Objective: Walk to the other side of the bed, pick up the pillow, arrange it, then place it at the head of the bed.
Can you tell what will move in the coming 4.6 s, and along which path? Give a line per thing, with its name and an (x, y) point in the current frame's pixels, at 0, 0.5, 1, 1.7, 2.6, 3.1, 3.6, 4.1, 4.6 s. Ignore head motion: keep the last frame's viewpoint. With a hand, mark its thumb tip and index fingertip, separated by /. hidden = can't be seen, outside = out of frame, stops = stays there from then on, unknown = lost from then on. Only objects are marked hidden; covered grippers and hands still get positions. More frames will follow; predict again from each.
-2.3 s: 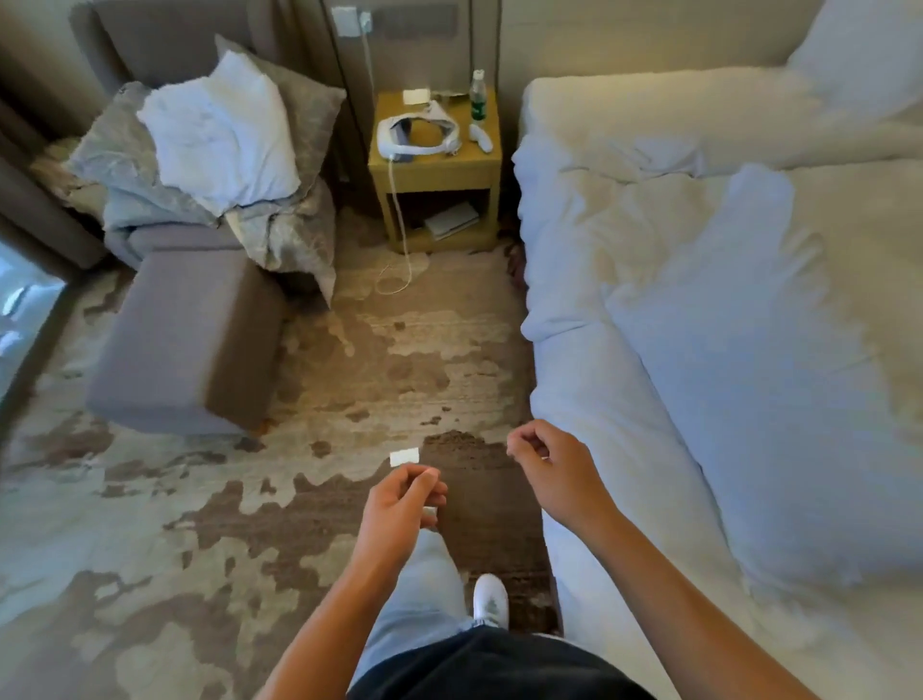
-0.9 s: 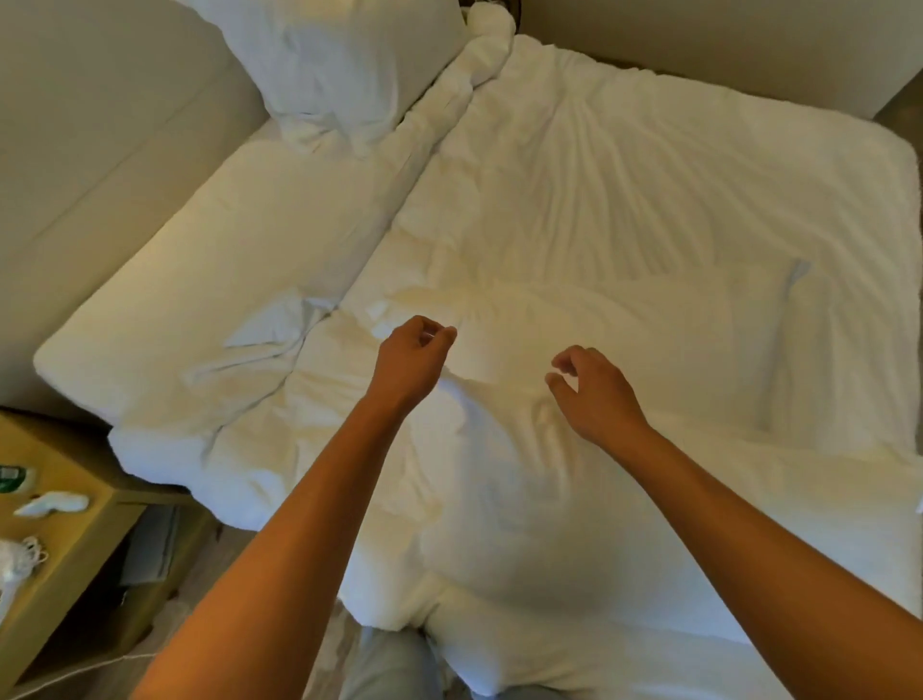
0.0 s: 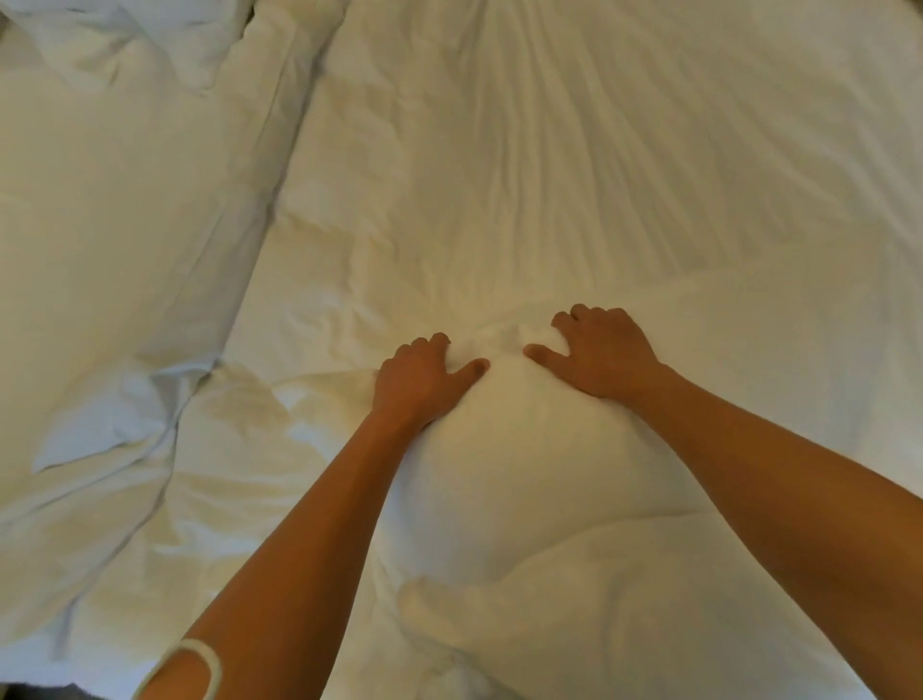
large white pillow: (606, 411) (662, 447) (534, 673) outside outside outside (14, 671) outside outside
left hand: (485, 360)/(446, 353) (508, 419)/(445, 445) outside outside outside outside outside unknown
right hand: (530, 344)/(561, 331) (583, 379)/(658, 404) outside outside outside outside outside/(33, 461) outside unknown

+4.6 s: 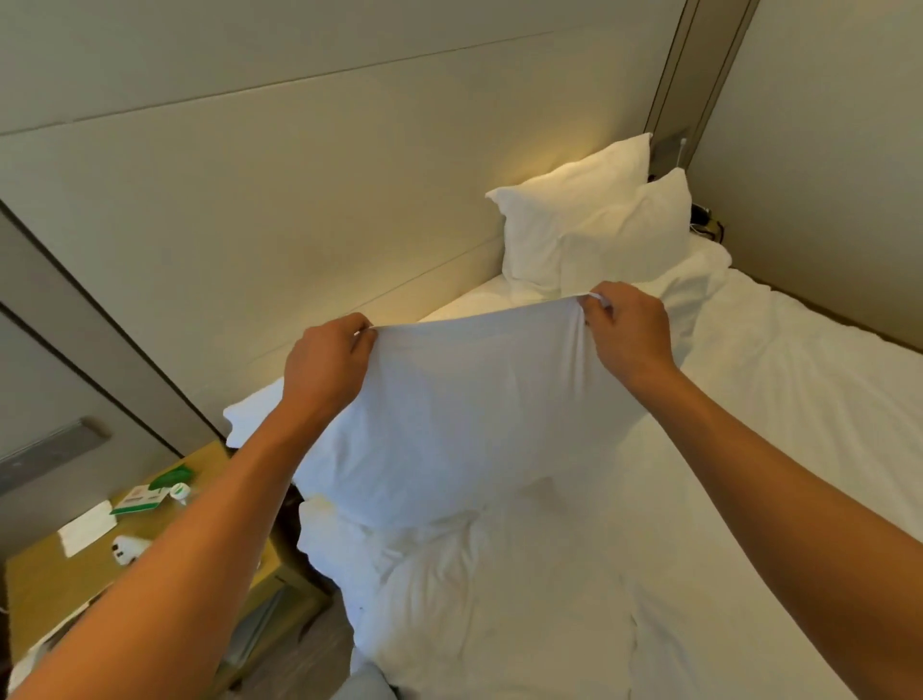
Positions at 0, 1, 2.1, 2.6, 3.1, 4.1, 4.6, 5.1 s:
large white pillow: (469, 404) (408, 384) (444, 360) (445, 365) (429, 327) (413, 269) (415, 277) (395, 254)
left hand: (365, 324)/(370, 332) (361, 331)/(357, 349) (366, 299)/(366, 310) (368, 311)/(369, 322) (341, 254)/(342, 268) (352, 220)/(353, 233) (352, 227)/(354, 241) (357, 235)/(350, 227)
right hand: (590, 294)/(593, 317) (524, 330)/(539, 326) (532, 273)/(544, 286) (538, 290)/(545, 303) (525, 224)/(527, 240) (508, 190)/(511, 200) (489, 198)/(493, 208) (445, 236)/(457, 222)

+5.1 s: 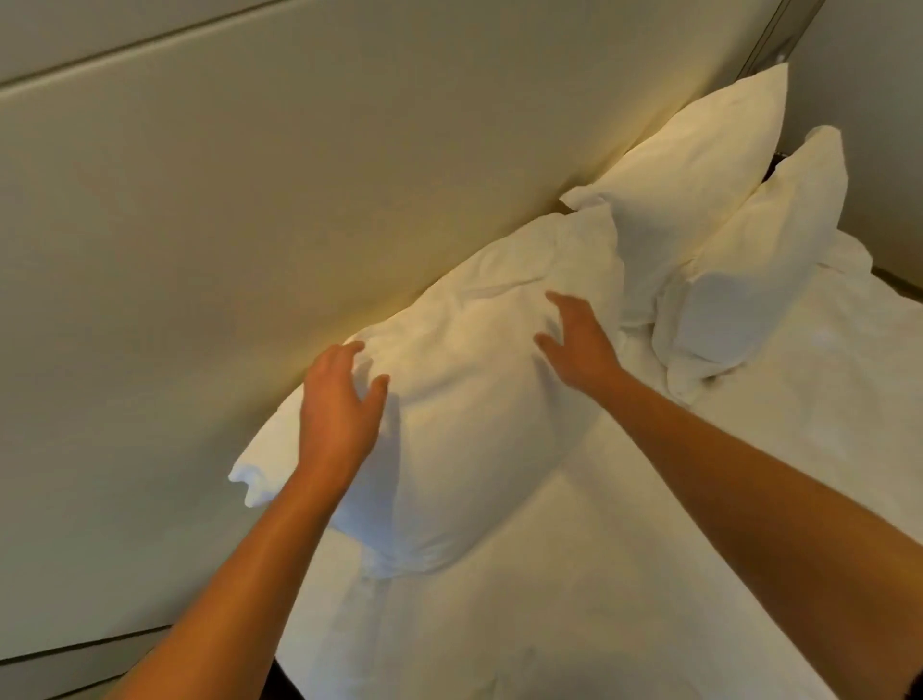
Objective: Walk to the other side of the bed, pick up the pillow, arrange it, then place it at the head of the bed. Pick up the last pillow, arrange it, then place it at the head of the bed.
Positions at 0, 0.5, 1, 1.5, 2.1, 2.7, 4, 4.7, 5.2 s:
large white pillow: (454, 390) (474, 375) (481, 367) (444, 352) stops
left hand: (382, 378)/(362, 353) (421, 480)/(413, 429) (394, 474)/(391, 418) (536, 568)/(522, 513) outside outside outside outside outside
right hand: (537, 334)/(553, 299) (465, 422)/(547, 405) (449, 401)/(520, 384) (593, 607)/(612, 583) outside outside outside outside outside

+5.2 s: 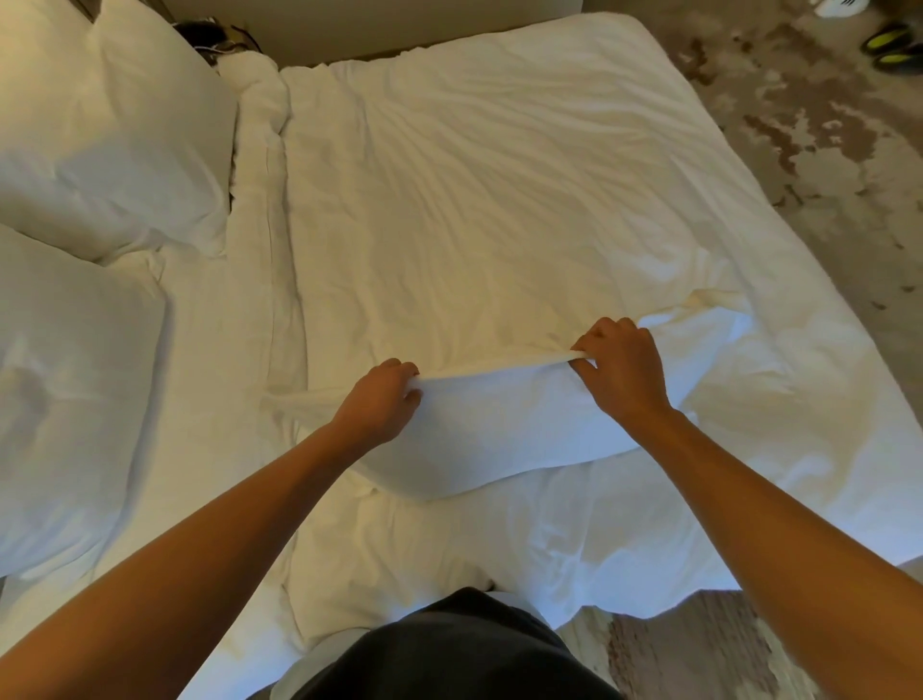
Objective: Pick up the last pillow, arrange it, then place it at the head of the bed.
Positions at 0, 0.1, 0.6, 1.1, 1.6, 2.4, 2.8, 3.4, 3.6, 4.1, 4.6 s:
smaller white pillow: (512, 411) (515, 413) (513, 406) (515, 412) (444, 368) outside outside (13, 572) (20, 544) (25, 505) outside
left hand: (413, 387)/(412, 384) (411, 384)/(408, 387) (398, 372)/(397, 378) (389, 369)/(383, 395) (257, 282)/(272, 298) outside outside outside outside outside outside
right hand: (579, 360)/(584, 353) (587, 353)/(595, 350) (586, 325)/(604, 339) (610, 327)/(616, 350) (563, 210)/(563, 248) (120, 379)/(153, 404) (143, 429)/(173, 448) (194, 399)/(211, 408) (165, 381)/(195, 386) (161, 345)/(180, 351) outside

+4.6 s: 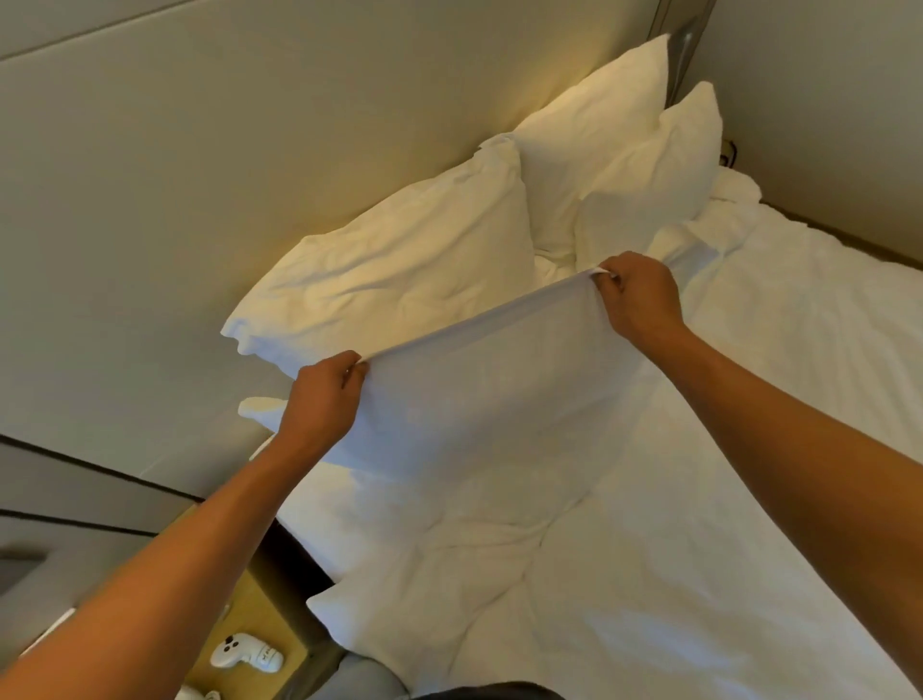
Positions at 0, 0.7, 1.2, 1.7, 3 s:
smaller white pillow: (490, 378) (490, 357) (505, 356) (470, 350) (468, 328)
left hand: (358, 358)/(357, 385) (397, 333)/(395, 359) (435, 360)/(438, 381) (390, 328)/(391, 348) (418, 389)/(423, 353)
right hand: (602, 268)/(602, 277) (579, 233)/(582, 242) (604, 268)/(612, 280) (544, 248)/(550, 262) (465, 369)/(500, 348)

